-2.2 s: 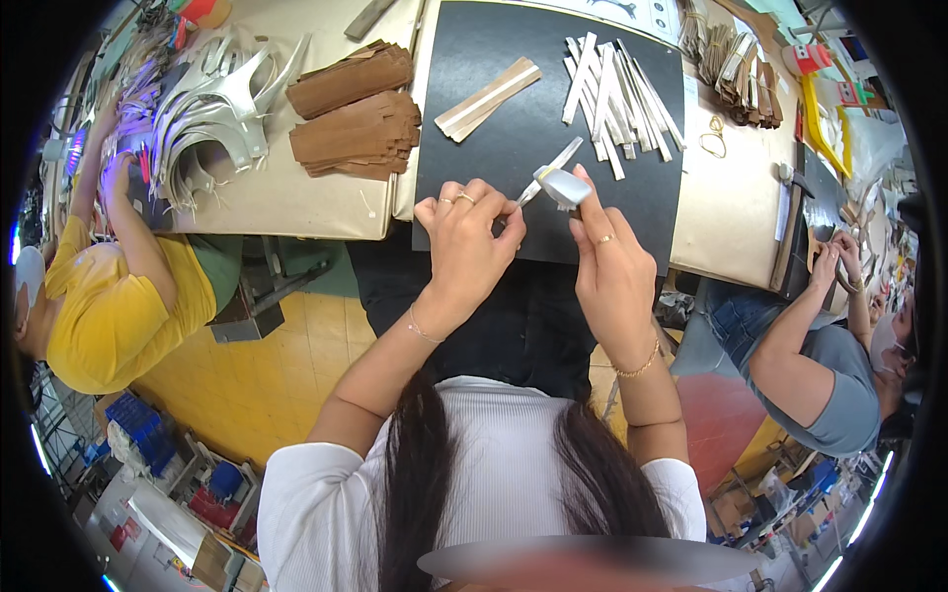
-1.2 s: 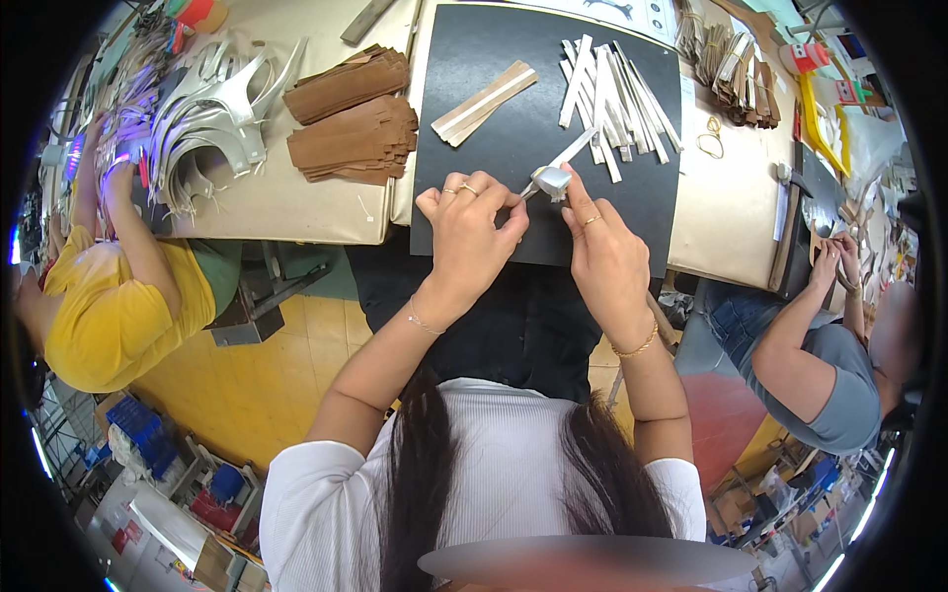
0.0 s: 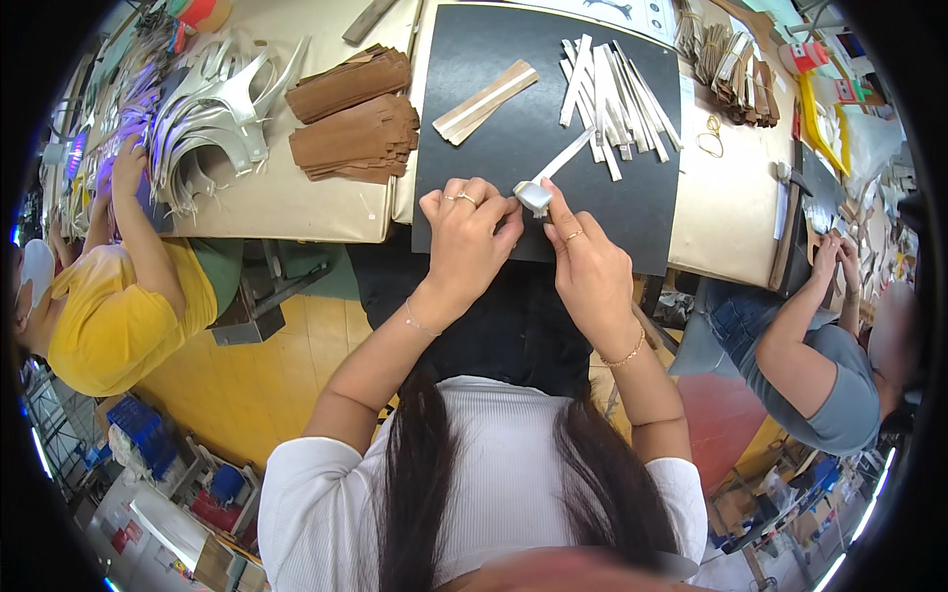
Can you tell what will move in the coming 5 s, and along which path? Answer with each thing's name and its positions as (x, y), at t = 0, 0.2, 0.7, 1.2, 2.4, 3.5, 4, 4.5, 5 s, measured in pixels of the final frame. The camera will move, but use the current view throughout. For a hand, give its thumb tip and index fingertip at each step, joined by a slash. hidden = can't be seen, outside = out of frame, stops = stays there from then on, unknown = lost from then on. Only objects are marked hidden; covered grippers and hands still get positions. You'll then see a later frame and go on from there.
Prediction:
metal-headed hammer: (535, 198) (540, 194) (529, 204) (634, 155) (646, 179) (621, 217) (609, 206) (602, 208) (609, 202)
folded white leather strip: (552, 167) (553, 166) (550, 168) (553, 167) (539, 209) (573, 116) (569, 104) stops
tan leather strip with white stripe: (486, 102) (486, 102) (486, 102) (486, 102) (486, 102) (486, 102) (491, 97) (491, 169) (536, 206)
left hand: (514, 213)/(509, 210) (512, 213)/(508, 212) (504, 218)/(501, 213) (544, 223)/(551, 187) (555, 242)/(553, 202) (568, 93)/(562, 87) (495, 101)/(482, 93) (506, 171)/(473, 163) (551, 192)/(562, 171)
right hand: (552, 227)/(549, 176) (556, 226)/(553, 175) (549, 233)/(541, 177) (627, 193)/(644, 135) (630, 213)/(641, 168) (627, 243)/(635, 213) (615, 235)/(622, 197) (607, 238)/(616, 201) (615, 231)/(624, 191)

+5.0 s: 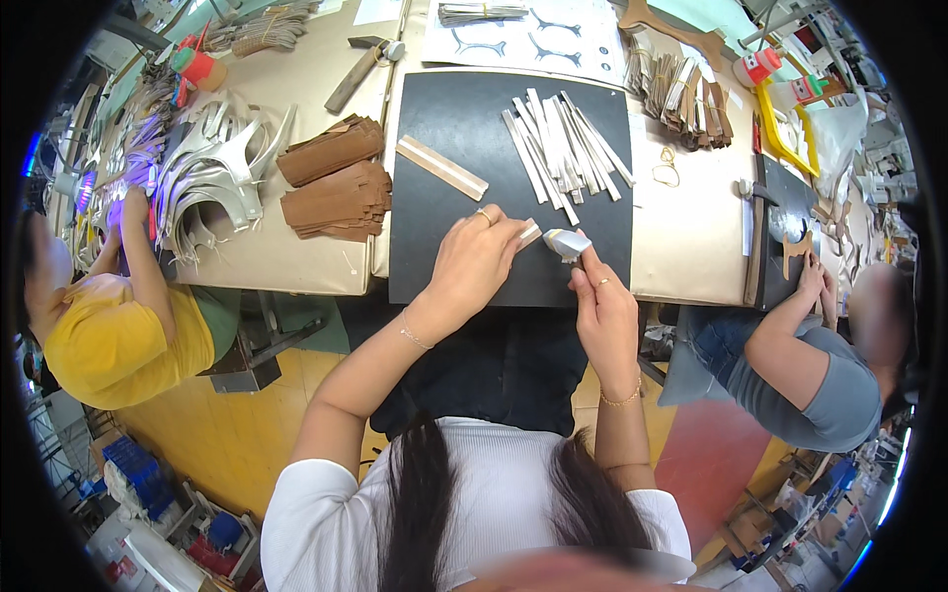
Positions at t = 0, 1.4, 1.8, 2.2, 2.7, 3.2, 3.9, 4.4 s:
metal-headed hammer: (567, 244) (549, 226) (561, 233) (555, 228) (550, 226) (562, 221) (550, 222) (552, 215)
tan leather strip with white stripe: (495, 255) (530, 242) (525, 234) (523, 231) (520, 238) (523, 230) (506, 238) (512, 233)
left hand: (515, 241)/(524, 220) (522, 257)/(530, 239) (531, 239)/(521, 234) (527, 236)/(519, 234) (526, 238)/(520, 235) (525, 232)/(519, 233) (517, 239)/(510, 235) (515, 236)/(511, 236)
right hand: (576, 270)/(581, 233) (566, 255)/(565, 219) (569, 262)/(574, 219) (565, 258)/(568, 214) (560, 257)/(562, 213) (568, 251)/(572, 205) (564, 251)/(563, 208) (566, 245)/(565, 197)

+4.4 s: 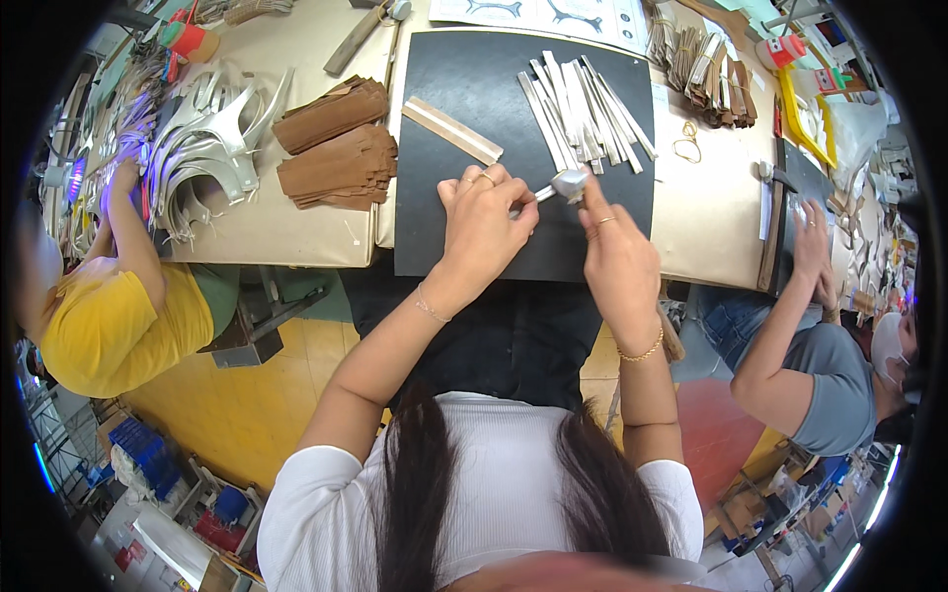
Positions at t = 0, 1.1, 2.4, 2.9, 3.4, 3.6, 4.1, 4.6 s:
metal-headed hammer: (570, 185) (579, 185) (555, 189) (539, 195) (541, 195) (536, 200) (529, 203) (530, 205)
tan leather strip with white stripe: (527, 203) (524, 203) (512, 211) (516, 208) (517, 202) (514, 207) stops
left hand: (529, 206)/(525, 206) (526, 211)/(520, 208) (510, 215)/(507, 210) (511, 213)/(507, 216) (513, 217)/(507, 212) (506, 223)/(499, 214) (504, 221)/(498, 222) (497, 230)/(490, 225)
right hand: (583, 217)/(585, 166) (578, 217)/(586, 167) (568, 221)/(566, 176) (558, 228)/(551, 173) (552, 227)/(549, 176) (554, 230)/(548, 190) (554, 233)/(542, 182) (546, 234)/(538, 190)

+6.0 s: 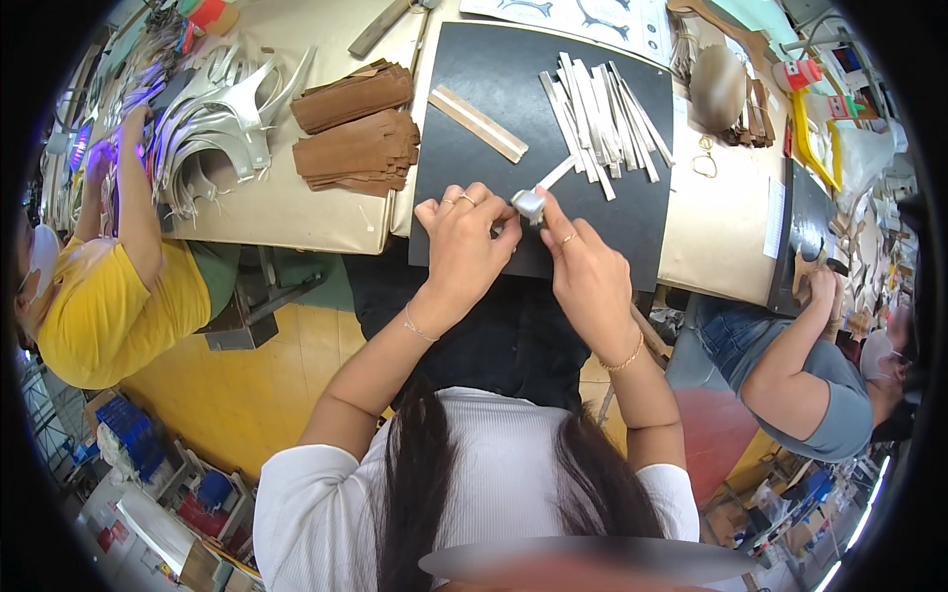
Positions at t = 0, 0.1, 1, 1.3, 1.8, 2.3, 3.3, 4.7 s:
metal-headed hammer: (529, 206) (541, 194) (536, 202) (545, 197) (547, 191) (525, 205) (601, 195) (592, 210)
tan leather strip with white stripe: (538, 191) (526, 201) (523, 205) (536, 188) (546, 176) (545, 179) (547, 177) (555, 125)
tan leather strip with white stripe: (478, 124) (478, 124) (478, 124) (478, 124) (478, 124) (478, 124) (478, 124) (501, 200)
left hand: (512, 220)/(504, 222) (512, 220)/(505, 222) (503, 227)/(496, 231) (512, 217)/(505, 219) (509, 217)/(506, 212) (507, 221)/(501, 220) (521, 227)/(517, 206) (515, 203)/(514, 176)
right hand: (548, 236)/(540, 187) (556, 227)/(553, 175) (551, 238)/(547, 184) (563, 230)/(558, 178) (558, 224)/(557, 176) (545, 230)/(541, 180) (599, 230)/(610, 183) (598, 240)/(604, 202)

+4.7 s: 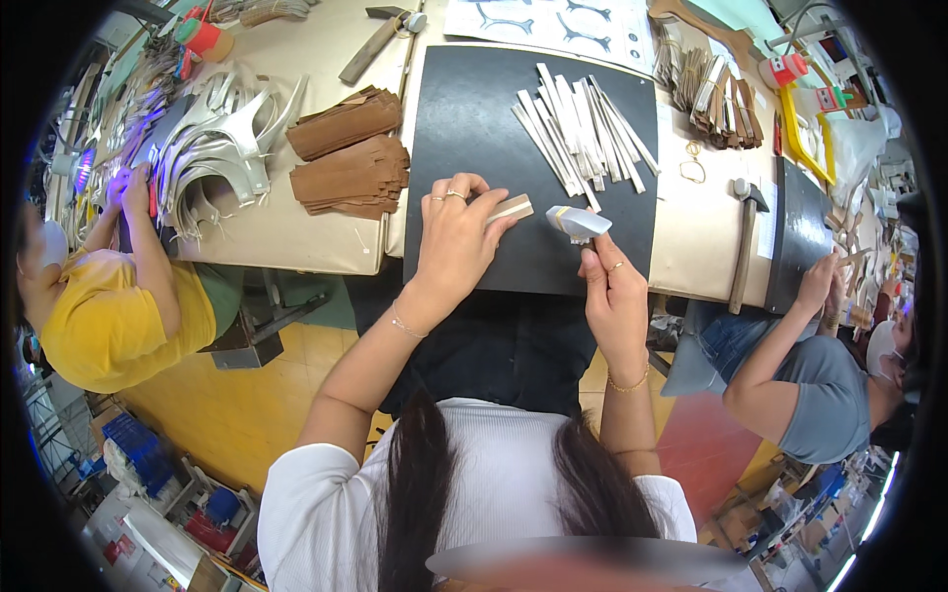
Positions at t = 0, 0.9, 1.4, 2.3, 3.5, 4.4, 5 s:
metal-headed hammer: (579, 223) (560, 205) (562, 195) (561, 204) (545, 212) (559, 206) (553, 203)
tan leather strip with white stripe: (489, 219) (521, 217) (522, 217) (517, 221) stops
left hand: (504, 221)/(502, 194) (510, 223)/(527, 213) (509, 224)/(528, 213) (525, 223)/(519, 214) (519, 217)/(517, 214) (525, 216)/(520, 216) (519, 223)/(515, 217)
right hand: (586, 252)/(591, 215) (572, 236)/(573, 192) (570, 228)/(572, 180) (568, 235)/(572, 188) (564, 242)/(561, 199) (572, 235)/(575, 189) (564, 231)/(564, 189)

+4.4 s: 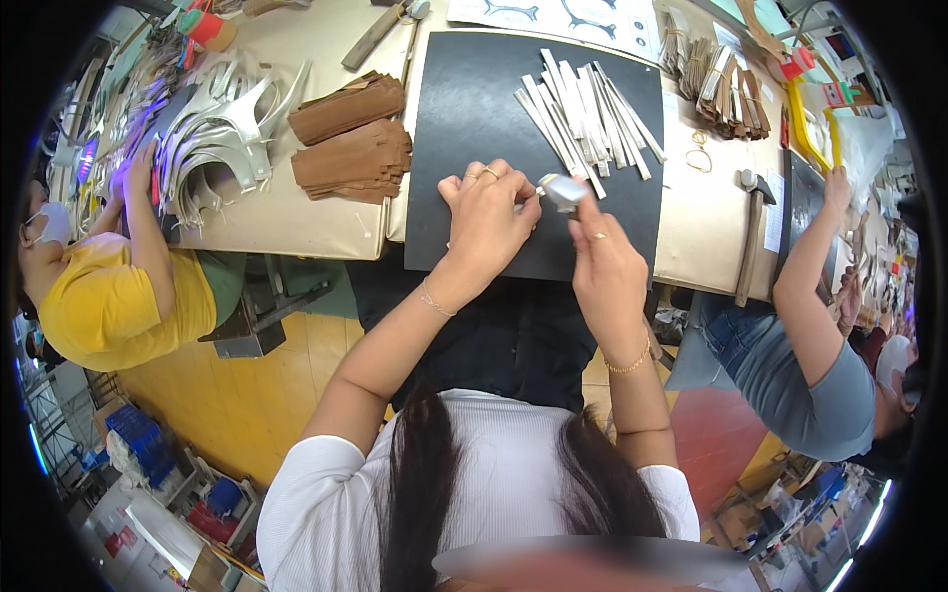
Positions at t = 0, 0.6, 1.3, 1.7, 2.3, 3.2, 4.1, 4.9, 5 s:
metal-headed hammer: (563, 191) (557, 188) (578, 181) (553, 191) (544, 194) (544, 195) (532, 194) stops
left hand: (529, 202)/(524, 202) (523, 208)/(519, 203) (524, 208)/(520, 206) (516, 214)/(511, 212) (519, 209)/(515, 209) (514, 214)/(507, 216) (505, 216)/(500, 217) stops
right hand: (576, 221)/(580, 174) (569, 217)/(568, 175) (579, 214)/(588, 163) (566, 222)/(564, 175) (566, 228)/(556, 177) (563, 227)/(559, 176) (552, 227)/(546, 176) stops

